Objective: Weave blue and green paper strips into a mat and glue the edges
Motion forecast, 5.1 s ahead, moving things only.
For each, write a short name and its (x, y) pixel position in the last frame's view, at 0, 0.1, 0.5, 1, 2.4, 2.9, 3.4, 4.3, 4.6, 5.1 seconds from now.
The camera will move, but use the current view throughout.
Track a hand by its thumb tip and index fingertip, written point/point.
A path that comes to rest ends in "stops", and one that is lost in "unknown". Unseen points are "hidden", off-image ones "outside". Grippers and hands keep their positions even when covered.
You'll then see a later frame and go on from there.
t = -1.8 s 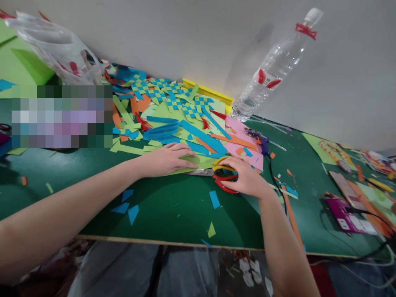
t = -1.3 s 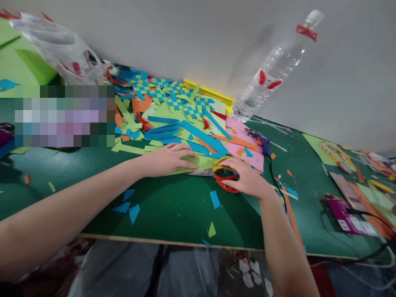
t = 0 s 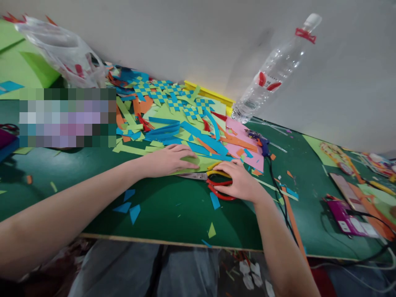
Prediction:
scissors with red and yellow handles: (208, 177) (208, 177) (207, 181) (211, 180) (218, 175) (219, 175) (219, 175) (209, 176) (207, 177) (205, 178)
left hand: (186, 169)/(197, 168) (186, 169)/(197, 168) (184, 167)/(198, 168) (187, 161)/(197, 159) (184, 162)/(193, 156) (185, 162)/(193, 156) (185, 162)/(193, 156) (189, 168)/(197, 161) stops
right hand: (214, 187)/(213, 173) (213, 187)/(212, 173) (215, 187)/(210, 174) (223, 186)/(218, 174) (226, 184)/(224, 171) (227, 185)/(224, 171) (227, 185)/(225, 172) (216, 187)/(214, 172) (216, 187)/(213, 172) (212, 187)/(209, 172)

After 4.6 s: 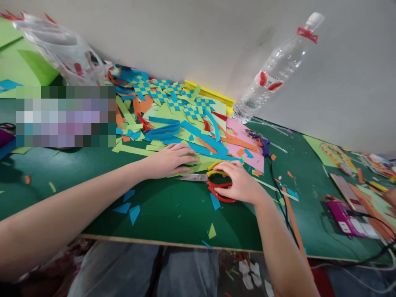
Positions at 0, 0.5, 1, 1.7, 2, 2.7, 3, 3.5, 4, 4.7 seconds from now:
scissors with red and yellow handles: (208, 177) (205, 178) (205, 178) (204, 179) (203, 179) (202, 185) (219, 163) (234, 150) (237, 153) (237, 153)
light green paper strips: (197, 166) (197, 166) (196, 166) (197, 165) (197, 165) (198, 164) (185, 158) (200, 162) stops
left hand: (190, 168)/(198, 162) (190, 169)/(198, 161) (189, 169)/(197, 161) (189, 170)/(199, 161) (189, 169)/(199, 161) (190, 168)/(198, 159) (181, 152)/(187, 147) (186, 174)/(195, 169) (183, 170)/(189, 169) (183, 165)/(189, 167)
right hand: (216, 188)/(213, 172) (212, 188)/(210, 172) (212, 189)/(209, 173) (212, 189)/(209, 175) (211, 190)/(208, 175) (211, 192)/(207, 179) (224, 173)/(224, 159) (236, 156)/(243, 150) (240, 159)/(247, 152) (240, 159)/(244, 152)

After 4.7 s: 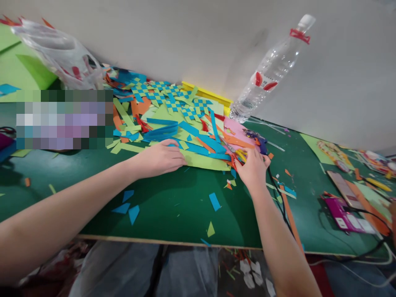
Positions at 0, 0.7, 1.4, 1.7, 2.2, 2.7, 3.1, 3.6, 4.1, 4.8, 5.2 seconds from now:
light green paper strips: (198, 162) (195, 159) (188, 158) (190, 156) (188, 156) (188, 158) stops
left hand: (181, 165)/(188, 167) (181, 157)/(186, 162) (183, 154)/(184, 155) (181, 147)/(182, 147) (179, 147)/(181, 146) (189, 158)/(191, 151) (190, 162)/(193, 151) (181, 152)/(191, 138) (186, 156)/(193, 145) (186, 153)/(184, 153) (187, 153)/(182, 154)
right hand: (237, 158)/(241, 151) (239, 153)/(236, 155) (196, 156)/(199, 154) (203, 155)/(205, 155) (201, 158)/(195, 161) (199, 160)/(189, 153) (200, 161)/(190, 152) (200, 159)/(196, 150) (192, 164)/(196, 154) (201, 156)/(200, 160) (201, 156)/(202, 159)

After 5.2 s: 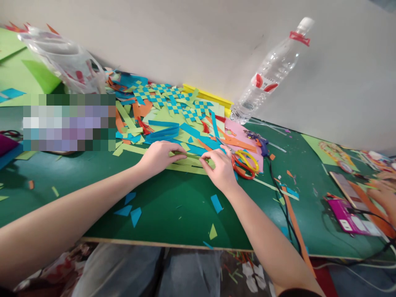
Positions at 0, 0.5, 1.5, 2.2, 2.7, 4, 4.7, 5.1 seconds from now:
light green paper strips: (192, 159) (192, 159) (192, 156) (193, 152) (193, 150) (189, 153) (191, 157) (191, 157)
left hand: (188, 155)/(184, 156) (188, 154)/(184, 155) (183, 152)/(182, 151) (183, 150)/(183, 148) (182, 148)/(183, 145) (180, 147)/(182, 144) (185, 163)/(186, 160) (185, 162)/(186, 161)
right hand: (202, 158)/(203, 161) (200, 159)/(201, 160) (202, 156)/(202, 156) (207, 154)/(205, 156) (209, 153)/(209, 148) (196, 165)/(195, 161) stops

